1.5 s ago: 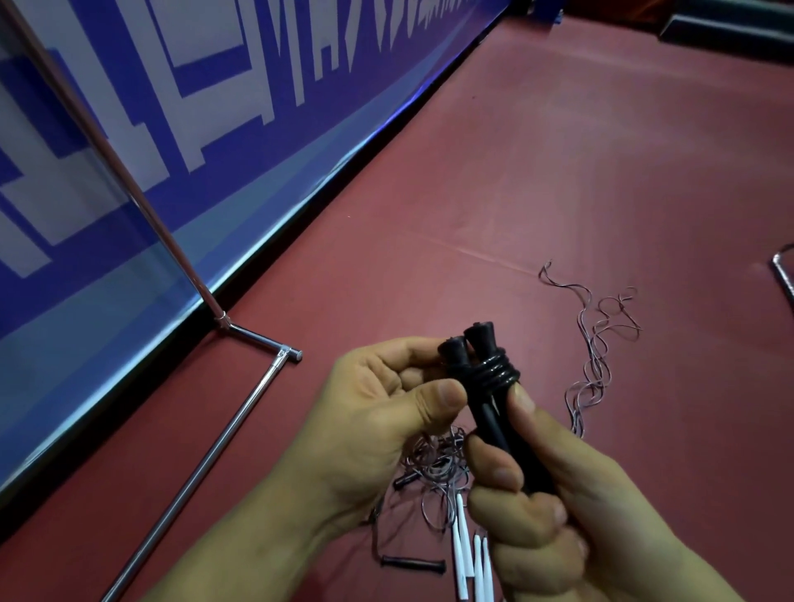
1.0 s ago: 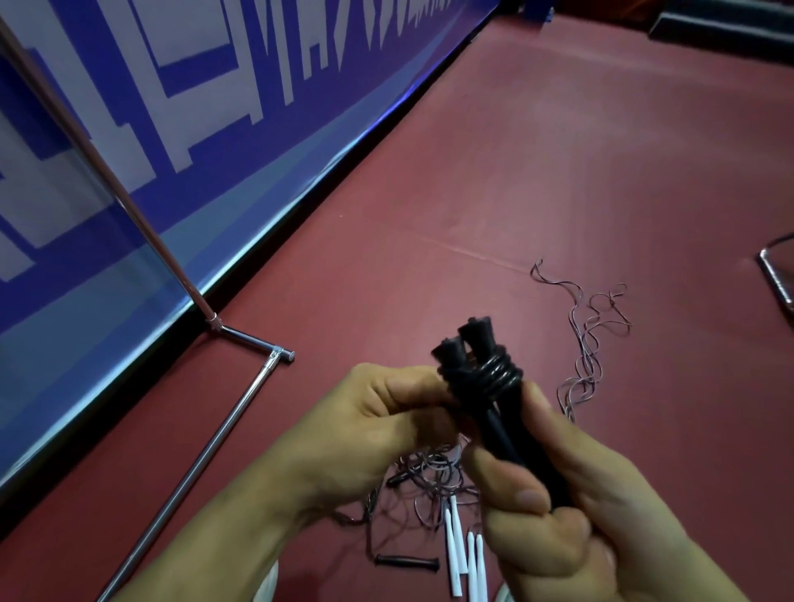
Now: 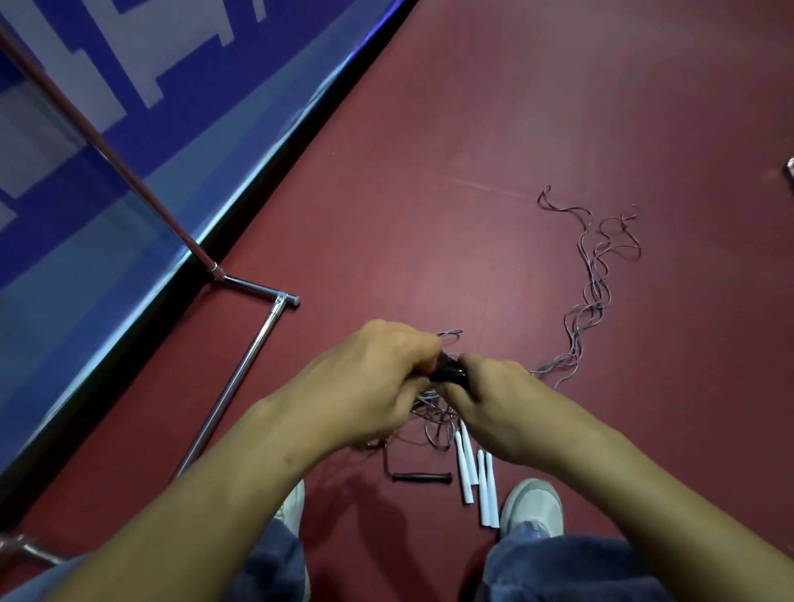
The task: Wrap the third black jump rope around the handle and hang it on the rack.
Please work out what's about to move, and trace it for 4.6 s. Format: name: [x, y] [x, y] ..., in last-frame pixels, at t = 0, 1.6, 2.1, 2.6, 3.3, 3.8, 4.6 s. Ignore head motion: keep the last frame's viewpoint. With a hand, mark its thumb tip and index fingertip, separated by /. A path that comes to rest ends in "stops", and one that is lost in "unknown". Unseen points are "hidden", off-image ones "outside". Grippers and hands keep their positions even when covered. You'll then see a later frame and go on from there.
black jump rope: [452, 370] [477, 364] [442, 437] [481, 325] [493, 311] [453, 548] [488, 326]
left hand: [425, 375]/[416, 378] [445, 383]/[445, 396] [445, 403]/[439, 407] [462, 335]/[444, 366] [493, 356]/[469, 364] [430, 387]/[435, 397] [421, 370]/[383, 379]

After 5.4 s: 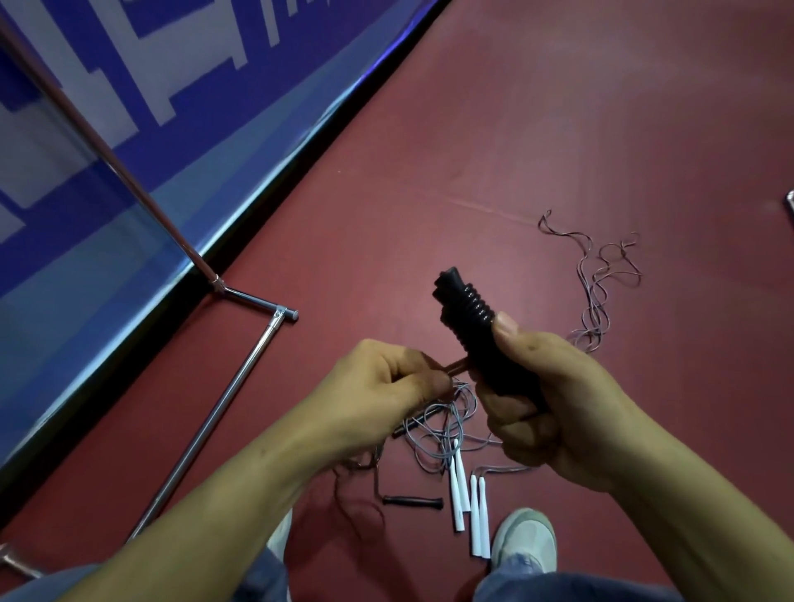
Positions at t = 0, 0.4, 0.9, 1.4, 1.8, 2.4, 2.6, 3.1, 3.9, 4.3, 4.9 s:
black jump rope: [481, 340] [467, 382] [459, 377] [470, 360] [441, 394] [390, 455] [417, 444] [464, 365] [467, 349] stops
left hand: [447, 378]/[445, 401] [436, 397]/[446, 412] [423, 392]/[436, 389] [420, 410]/[393, 399] [405, 432]/[415, 415] [407, 403]/[402, 422] [412, 401]/[414, 413] [453, 377]/[448, 392] [460, 383]/[456, 406] [455, 362]/[443, 380] [451, 388]/[452, 412]
right hand: [495, 311]/[484, 376] [484, 348]/[466, 442] [452, 387]/[422, 465] [477, 338]/[458, 424] [434, 374]/[407, 464] [378, 475]/[440, 470] [400, 513]/[439, 440] [449, 390]/[495, 374] [467, 369]/[497, 361] [435, 390]/[495, 384] [453, 381]/[494, 384]

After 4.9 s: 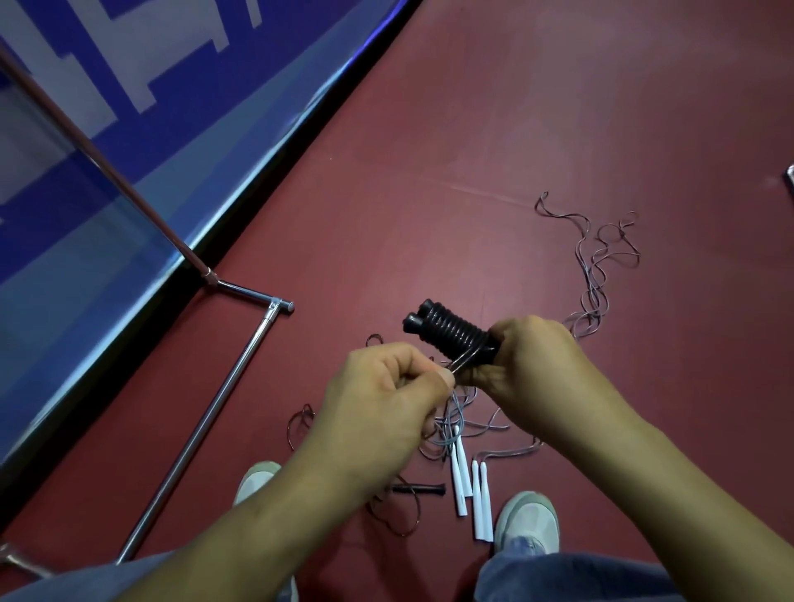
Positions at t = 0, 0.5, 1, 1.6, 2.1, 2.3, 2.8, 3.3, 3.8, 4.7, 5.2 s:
black jump rope: [457, 336] [466, 315] [458, 301] [461, 318] [462, 331] [469, 321] [439, 340] [449, 353] [455, 336] [461, 364] [458, 343]
left hand: [447, 375]/[447, 401] [472, 382]/[452, 399] [463, 356]/[431, 376] [439, 334]/[428, 347] [413, 326]/[430, 309] [437, 366]/[434, 313] [410, 295]/[410, 349] [421, 327]/[392, 376] [406, 343]/[410, 383] [452, 354]/[443, 370] [424, 348]/[417, 396]
right hand: [449, 368]/[492, 369] [470, 375]/[464, 351] [450, 292]/[438, 322] [464, 287]/[405, 313] [489, 326]/[439, 318] [503, 331]/[429, 308] [464, 375]/[406, 334] [440, 399]/[436, 358] [436, 370]/[442, 331] [434, 420]/[406, 376] [435, 379]/[431, 334]

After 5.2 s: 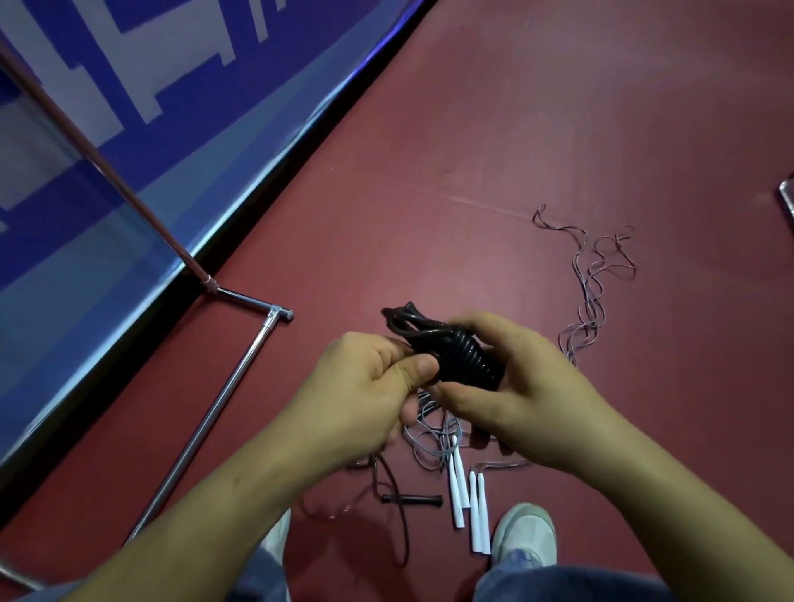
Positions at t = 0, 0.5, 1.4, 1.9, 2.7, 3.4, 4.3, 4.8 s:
black jump rope: [459, 355] [475, 358] [467, 353] [443, 342] [456, 359] [456, 341] [459, 367] [441, 350]
left hand: [426, 359]/[419, 406] [468, 346]/[440, 409] [435, 348]/[428, 388] [477, 343]/[393, 390] [441, 359]/[429, 382] [458, 352]/[423, 401] [463, 378]/[440, 394] [453, 342]/[412, 395]
right hand: [437, 390]/[432, 345] [440, 371]/[464, 349] [441, 381]/[447, 367] [458, 371]/[473, 367] [430, 403]/[423, 374] [450, 363]/[463, 337] [439, 408]/[422, 360] [431, 373]/[443, 356]

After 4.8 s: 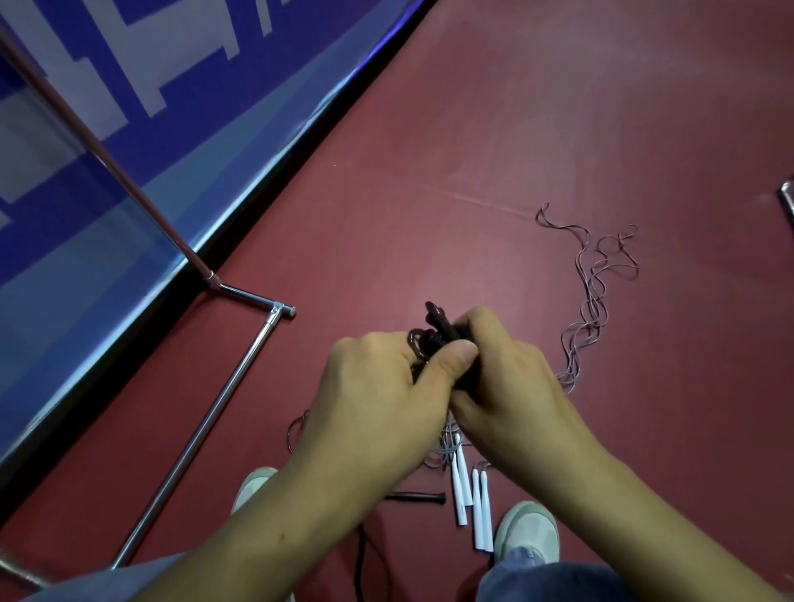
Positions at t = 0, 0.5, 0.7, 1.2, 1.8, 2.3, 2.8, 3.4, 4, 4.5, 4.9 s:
black jump rope: [457, 348] [461, 365] [482, 369] [470, 362] [455, 365] [447, 367] [473, 363] [478, 351] [472, 366] [466, 365] [468, 356]
left hand: [470, 340]/[428, 392] [440, 321]/[420, 383] [461, 337]/[439, 398] [465, 353]/[415, 399] [452, 356]/[408, 400] [463, 328]/[424, 375] [457, 363]/[442, 381] [467, 335]/[448, 380] [460, 348]/[426, 393] [424, 369]/[432, 409] [410, 366]/[418, 390]
right hand: [445, 370]/[457, 353] [434, 414]/[441, 366] [449, 419]/[460, 375] [429, 399]/[428, 335] [429, 392]/[429, 354] [427, 398]/[418, 345] [434, 424]/[482, 367] [431, 375]/[456, 319] [430, 385]/[472, 354] [439, 397]/[469, 357] [440, 382]/[477, 341]

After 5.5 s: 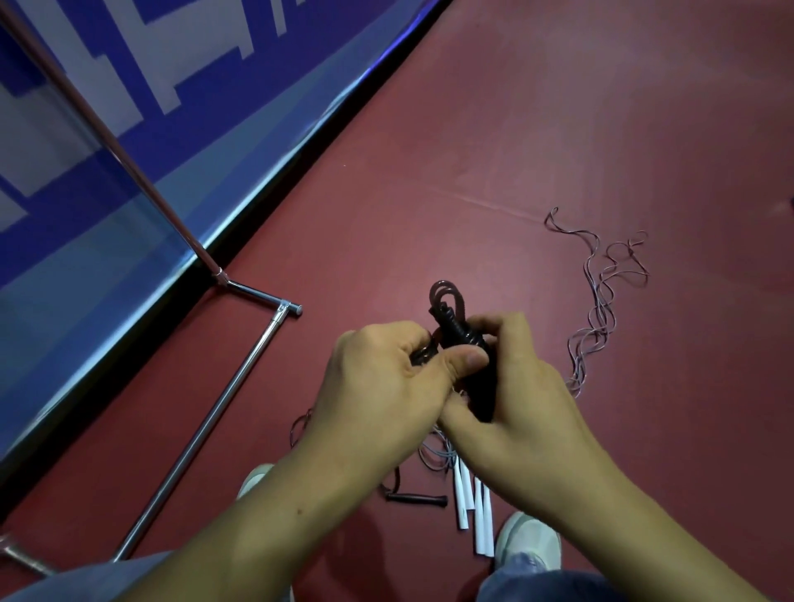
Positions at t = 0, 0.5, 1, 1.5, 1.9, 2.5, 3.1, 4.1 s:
black jump rope: [475, 372] [489, 374] [473, 353] [496, 398] [470, 353] [461, 379] [464, 351] [484, 357]
left hand: [486, 347]/[414, 380] [484, 377]/[462, 376] [508, 354]/[442, 392] [481, 383]/[481, 389] [465, 354]/[439, 399] [458, 357]/[409, 391] [495, 363]/[443, 407] [466, 354]/[436, 407]
right hand: [444, 393]/[452, 341] [455, 419]/[486, 395] [459, 377]/[498, 373] [454, 433]/[446, 384] [458, 374]/[480, 360] [434, 420]/[463, 378] [443, 378]/[464, 365] [441, 387]/[454, 365]

